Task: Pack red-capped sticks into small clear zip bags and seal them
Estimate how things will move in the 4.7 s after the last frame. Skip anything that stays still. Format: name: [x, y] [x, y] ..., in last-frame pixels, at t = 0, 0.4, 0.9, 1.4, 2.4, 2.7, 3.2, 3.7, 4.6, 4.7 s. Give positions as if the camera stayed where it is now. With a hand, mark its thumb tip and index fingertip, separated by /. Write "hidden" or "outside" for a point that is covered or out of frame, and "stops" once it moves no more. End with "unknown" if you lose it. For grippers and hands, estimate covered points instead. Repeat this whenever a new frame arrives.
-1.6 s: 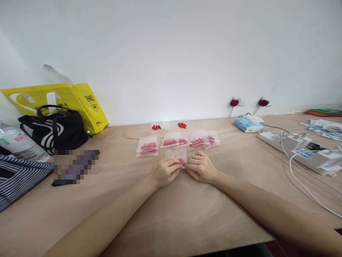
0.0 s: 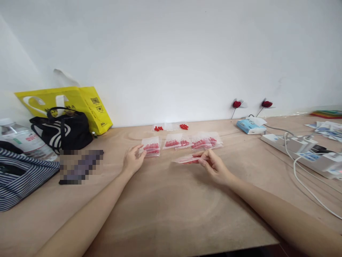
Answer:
clear zip bag of red-capped sticks: [188, 159] [182, 138] stops
clear zip bag of red-capped sticks: [151, 145] [151, 145] [154, 148] [177, 163] [178, 161] stops
left hand: [145, 152]/[145, 147] [144, 152]/[147, 149] [150, 155]/[154, 155] [172, 173]/[175, 174] [180, 171]/[182, 172] [180, 172]/[181, 173] [171, 170]/[173, 170] [178, 170]/[180, 170] [175, 169]/[175, 170] [171, 169]/[173, 169]
right hand: [201, 160]/[203, 163] [191, 140]/[193, 141] [196, 151]/[193, 150] [191, 172]/[189, 171] [186, 172]/[187, 173] [185, 172]/[186, 173] [190, 168]/[189, 168] [187, 168]/[186, 170] [187, 167]/[186, 168] [188, 166]/[188, 167]

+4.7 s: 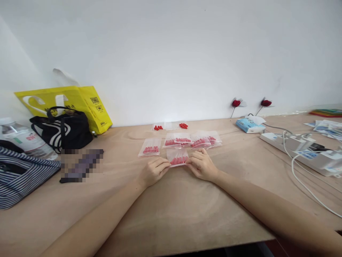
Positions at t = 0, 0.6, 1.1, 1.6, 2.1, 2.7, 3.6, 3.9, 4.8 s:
clear zip bag of red-capped sticks: [178, 158] [178, 157] [177, 158] [178, 159] [178, 157] [177, 158] [177, 159] [176, 160] [158, 145]
clear zip bag of red-capped sticks: [151, 148] [151, 148] [151, 148] [151, 148] [151, 148] [151, 148] [151, 148] [151, 148] [149, 165]
left hand: [171, 167]/[172, 167] [169, 166]/[172, 166] [171, 167]/[174, 168] [169, 167]/[171, 168] [170, 166]/[173, 166] [172, 165]/[174, 165] [171, 168]/[172, 170] [166, 171]/[169, 161] [148, 179]/[150, 168]
right hand: [188, 164]/[187, 165] [187, 163]/[187, 165] [177, 166]/[178, 168] [186, 165]/[187, 167] [188, 164]/[188, 165] [183, 165]/[183, 166] [187, 165]/[191, 167] [189, 164]/[191, 167] [167, 149]/[165, 150]

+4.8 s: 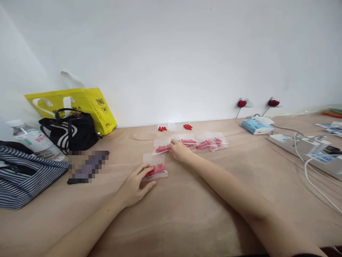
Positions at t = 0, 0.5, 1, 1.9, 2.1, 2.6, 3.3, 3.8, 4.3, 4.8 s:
clear zip bag of red-capped sticks: [155, 167] [185, 166] [185, 163] [185, 161] [186, 161] [186, 161] [186, 160] [186, 160] [187, 160] [189, 159]
left hand: [153, 181]/[155, 170] [184, 182]/[188, 169] [178, 175]/[181, 175] [175, 171]/[177, 173] [175, 169]/[177, 171] [187, 169]/[190, 170] [184, 168]/[187, 168] [185, 169]/[188, 169] [185, 169]/[188, 169] [179, 166]/[182, 167]
right hand: [171, 151]/[170, 152] [200, 178]/[196, 173] [197, 170]/[198, 171] [197, 168]/[199, 170] [198, 167]/[199, 170] [194, 168]/[196, 170] [194, 166]/[194, 168] [193, 167]/[192, 167] [194, 166]/[193, 168] [197, 166]/[197, 168]

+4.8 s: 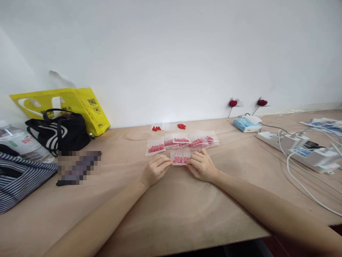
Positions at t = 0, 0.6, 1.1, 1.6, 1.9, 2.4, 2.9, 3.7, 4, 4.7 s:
clear zip bag of red-capped sticks: [180, 157] [180, 157] [179, 160] [173, 160] [146, 145] [148, 148] stops
clear zip bag of red-capped sticks: [198, 141] [198, 141] [198, 141] [198, 141] [198, 141] [200, 145] [182, 170] [176, 162] [178, 159] [176, 157]
left hand: [170, 165]/[174, 165] [175, 166]/[179, 165] [177, 166]/[177, 157] [168, 160]/[167, 154] [143, 144]/[142, 141] [144, 148]/[145, 146] [180, 185]/[182, 169] [174, 180]/[174, 171] [172, 172]/[175, 168] [169, 166]/[172, 166]
right hand: [188, 164]/[189, 166] [185, 164]/[185, 166] [183, 166]/[182, 167] [191, 158]/[190, 152] [207, 139]/[211, 139] [207, 144]/[208, 141] [194, 167]/[192, 163] [185, 169]/[184, 169] [187, 163]/[188, 166] [189, 164]/[189, 166]

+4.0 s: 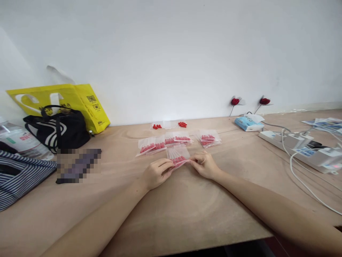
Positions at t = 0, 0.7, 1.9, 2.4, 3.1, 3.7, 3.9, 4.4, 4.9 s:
clear zip bag of red-capped sticks: [179, 158] [177, 156] [176, 158] [176, 158] [187, 161] [191, 137] [196, 138] stops
clear zip bag of red-capped sticks: [208, 137] [208, 137] [208, 137] [208, 137] [208, 137] [210, 137] [210, 137] [211, 137] [219, 141]
left hand: [173, 170]/[176, 167] [170, 164]/[173, 164] [175, 167]/[177, 169] [178, 169]/[180, 169] [170, 167]/[169, 161] [170, 169]/[171, 159] [170, 169]/[172, 159] [170, 169]/[172, 159] [170, 168]/[173, 157]
right hand: [188, 161]/[189, 165] [190, 162]/[190, 164] [186, 165]/[186, 167] [184, 167]/[182, 169] [201, 160]/[203, 162] [200, 136]/[203, 138] [207, 139]/[206, 139] [217, 136]/[218, 139] [224, 136]/[227, 140]

